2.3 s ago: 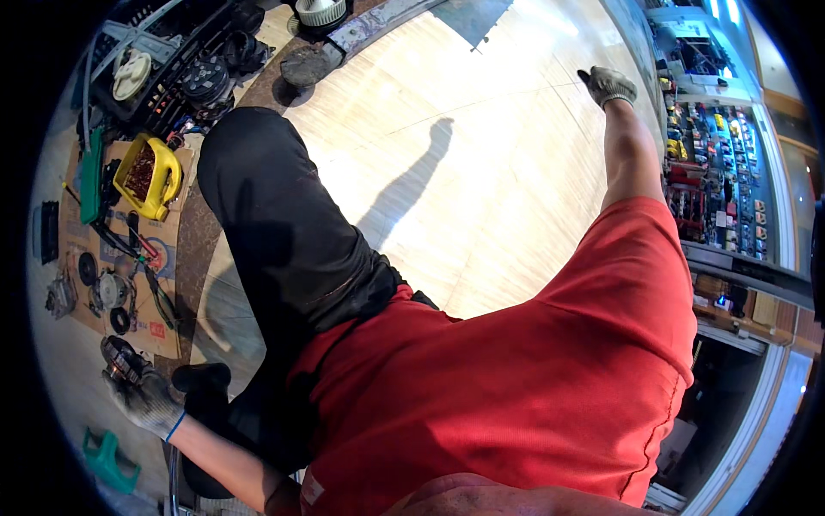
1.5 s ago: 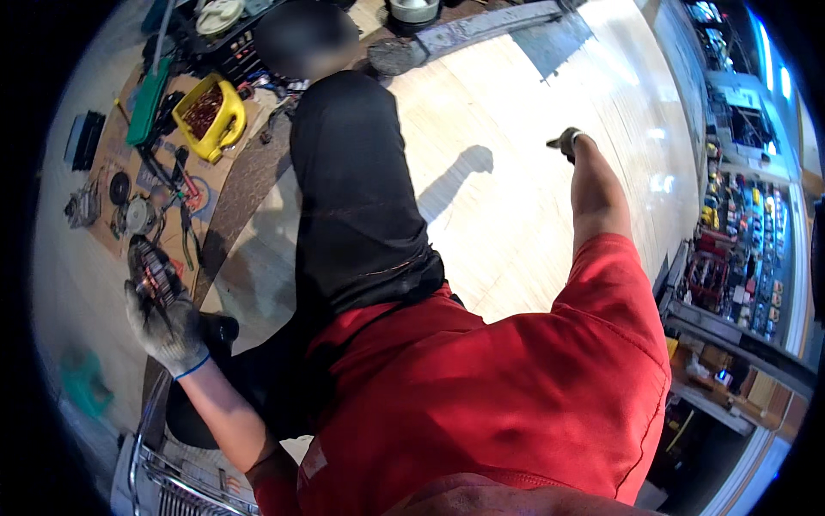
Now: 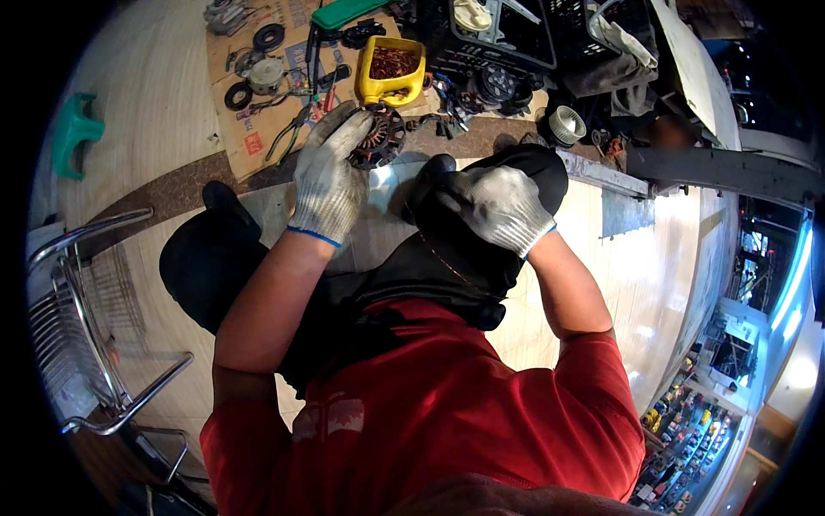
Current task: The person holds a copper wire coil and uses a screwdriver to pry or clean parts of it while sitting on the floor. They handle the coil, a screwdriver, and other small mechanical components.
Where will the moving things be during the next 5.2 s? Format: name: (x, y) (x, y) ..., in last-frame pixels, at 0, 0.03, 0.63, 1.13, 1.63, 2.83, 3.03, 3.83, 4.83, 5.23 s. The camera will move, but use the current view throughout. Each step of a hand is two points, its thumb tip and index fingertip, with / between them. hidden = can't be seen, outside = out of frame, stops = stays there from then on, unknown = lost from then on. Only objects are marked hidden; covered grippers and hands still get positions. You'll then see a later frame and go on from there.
round motor armature with copper windings: (376, 135) (377, 135) (369, 126) (373, 129) (395, 121) (359, 112) (361, 117) (375, 124) (405, 122) (402, 139)
left hand: (362, 120)/(362, 103) (362, 121)/(362, 103) (346, 107)/(354, 95) (347, 108)/(364, 99) (370, 116)/(387, 105) (329, 90)/(353, 93) (336, 92)/(347, 91) (358, 106)/(356, 90) (372, 112)/(387, 99) (385, 115)/(398, 101)
right hand: (447, 198)/(455, 186) (447, 199)/(455, 186) (467, 196)/(468, 183) (482, 190)/(484, 161) (421, 114)/(416, 104) (406, 149)/(409, 130) (424, 168)/(414, 152) (433, 163)/(431, 145) (448, 128)/(436, 118) (444, 127)/(443, 116)

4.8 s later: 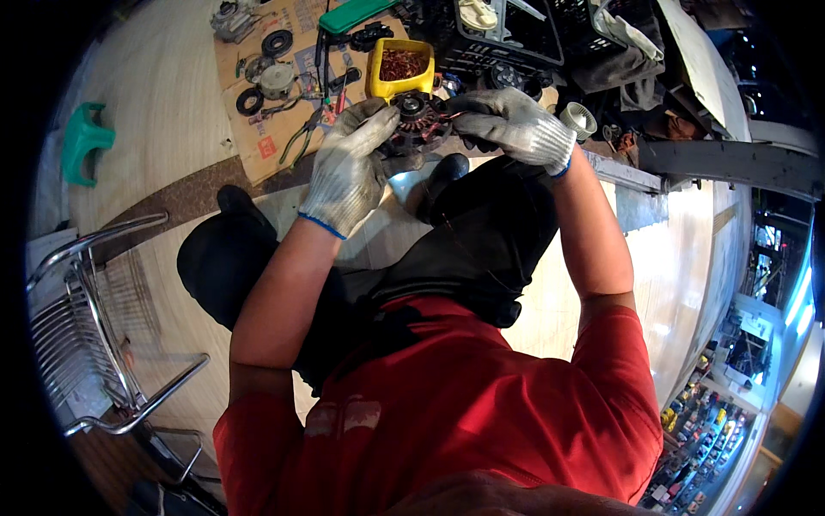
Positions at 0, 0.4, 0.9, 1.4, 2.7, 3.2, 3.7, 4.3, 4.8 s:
round motor armature with copper windings: (415, 121) (413, 138) (396, 129) (386, 131) (404, 138) (403, 144) (391, 135) (376, 130) (377, 128)
left hand: (381, 112)/(396, 99) (395, 114)/(407, 101) (385, 112)/(383, 100) (366, 114)/(368, 105) (386, 129)/(392, 110) (393, 134)/(395, 117) (390, 120)/(386, 110) (364, 117)/(363, 105) (356, 113)/(364, 100)
right hand: (457, 126)/(445, 117) (453, 125)/(452, 114) (455, 195)/(457, 181) (497, 193)/(493, 176) (515, 164)/(521, 121) (460, 140)/(444, 125) (475, 190)/(468, 176) (469, 187)/(468, 178) (604, 171)/(604, 165)

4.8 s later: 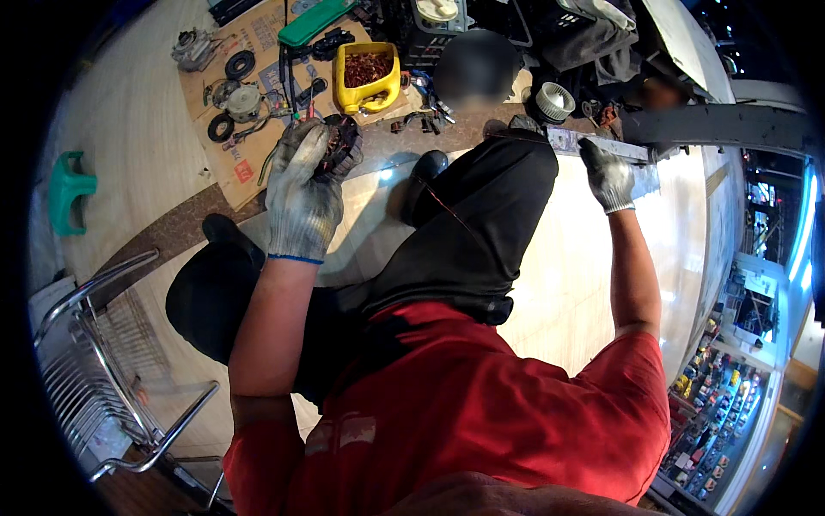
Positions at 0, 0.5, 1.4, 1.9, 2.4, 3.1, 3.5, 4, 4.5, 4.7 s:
round motor armature with copper windings: (336, 146) (353, 148) (326, 152) (337, 154) (310, 156) (323, 153) (378, 169) (390, 168) (374, 165) (367, 161)
thin copper wire strand: hidden hidden hidden hidden hidden (517, 177) (483, 181) hidden hidden hidden
left hand: (312, 135)/(320, 118) (336, 144)/(340, 124) (310, 149)/(315, 130) (313, 143)/(328, 127) (296, 145)/(302, 130) (300, 143)/(310, 127) (364, 159)/(366, 135) (374, 162)/(380, 146) (373, 155)/(370, 139) (356, 147)/(359, 135)
right hand: (585, 152)/(585, 145) (588, 157)/(593, 133) (572, 119)/(574, 106) (668, 170)/(670, 169) (676, 177)/(671, 174) (707, 293)/(714, 298) (641, 236)/(649, 228) (433, 173)/(429, 137) (449, 214)/(445, 205) (465, 200)/(470, 194)

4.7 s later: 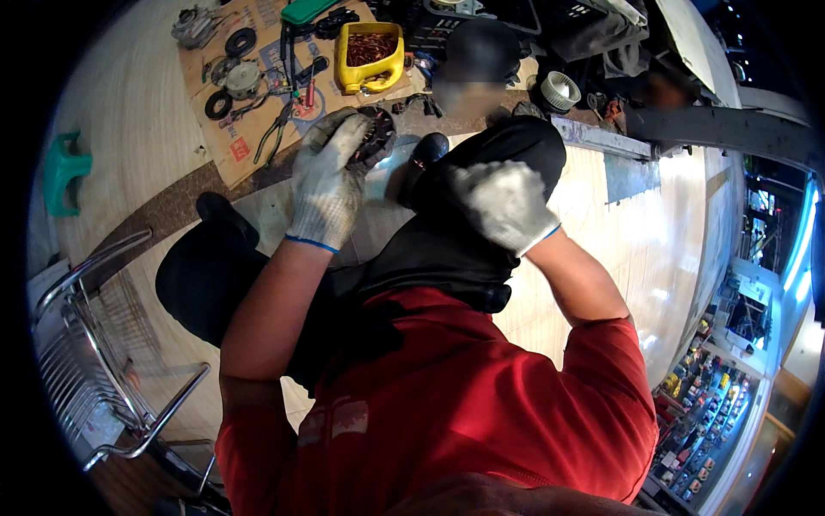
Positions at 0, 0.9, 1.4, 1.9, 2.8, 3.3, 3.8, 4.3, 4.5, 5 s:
round motor armature with copper windings: (369, 137) (383, 145) (371, 139) (390, 147) (370, 141) (381, 149) (376, 142) (371, 149) (383, 153) (390, 155)
left hand: (358, 122)/(362, 110) (366, 136)/(372, 121) (348, 133)/(357, 113) (370, 138)/(380, 122) (367, 129)/(365, 117) (356, 140)/(369, 121) (357, 136)/(367, 115) (354, 144)/(362, 122) (367, 142)/(374, 124) (380, 143)/(385, 128)
right hand: (469, 182)/(474, 177) (426, 142)/(421, 116) (610, 128)/(614, 121) (560, 127)/(567, 91) (448, 192)/(457, 173) (497, 122)/(504, 113) (465, 139)/(463, 89) (546, 97)/(547, 90) (597, 109)/(603, 107) (461, 157)/(450, 99)

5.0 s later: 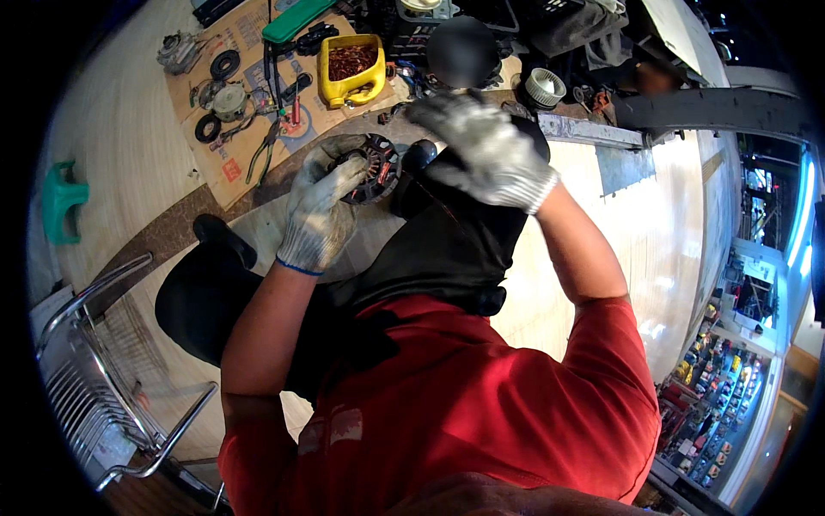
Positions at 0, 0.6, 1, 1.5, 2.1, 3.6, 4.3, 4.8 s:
round motor armature with copper windings: (369, 168) (352, 164) (347, 160) (348, 157) (346, 163) (353, 161) (358, 162) (366, 167)
left hand: (357, 157)/(362, 142) (351, 153)/(349, 141) (329, 148)/(334, 136) (331, 150)/(339, 132) (322, 160)/(328, 138) (346, 150)/(346, 136) (341, 152)/(349, 139) (347, 158)/(362, 142)
right hand: (440, 164)/(424, 107) (426, 183)/(426, 172) (471, 139)/(472, 130) (480, 131)/(474, 85) (551, 85)/(551, 78) (420, 191)/(419, 175) (471, 117)/(465, 98) (422, 167)/(412, 111)

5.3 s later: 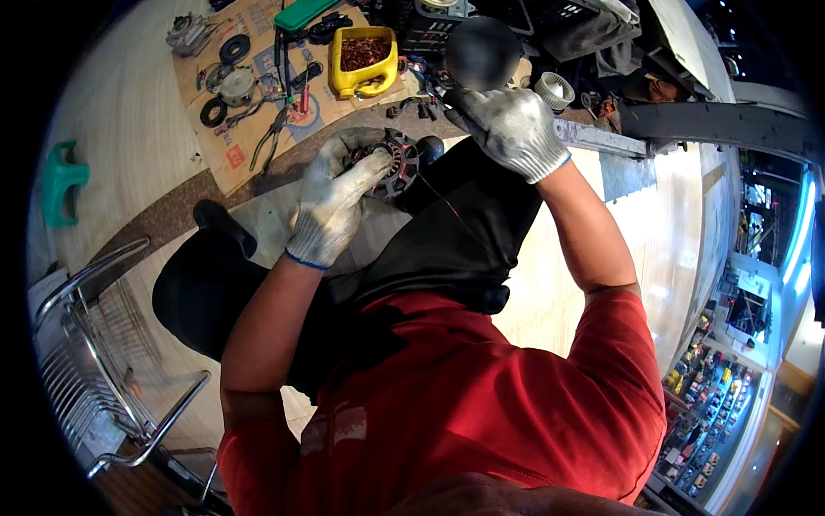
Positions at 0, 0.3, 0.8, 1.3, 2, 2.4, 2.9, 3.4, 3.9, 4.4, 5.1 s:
round motor armature with copper windings: (389, 164) (362, 151) (348, 142) (365, 152) (349, 144) (377, 164) (364, 157) (369, 170) (383, 171) (378, 168) (374, 169)
thin copper wire strand: hidden hidden hidden hidden (494, 143) (501, 133) (511, 124) (531, 155) hidden hidden hidden
left hand: (375, 152)/(380, 140) (357, 138)/(357, 128) (325, 132)/(335, 117) (362, 137)/(363, 127) (325, 128)/(339, 116) (370, 155)/(380, 134) (346, 143)/(359, 129) (349, 154)/(361, 137) (366, 161)/(373, 140) (361, 158)/(372, 143) (358, 151)/(370, 141)
right hand: (465, 116)/(465, 99) (454, 174)/(458, 162) (491, 136)/(499, 123) (539, 103)/(543, 82) (553, 156)/(558, 138) (580, 100)/(581, 82) (598, 109)/(602, 103) (695, 176)/(697, 175) (625, 176)/(631, 162) (424, 170)/(414, 150) (460, 137)/(460, 72)

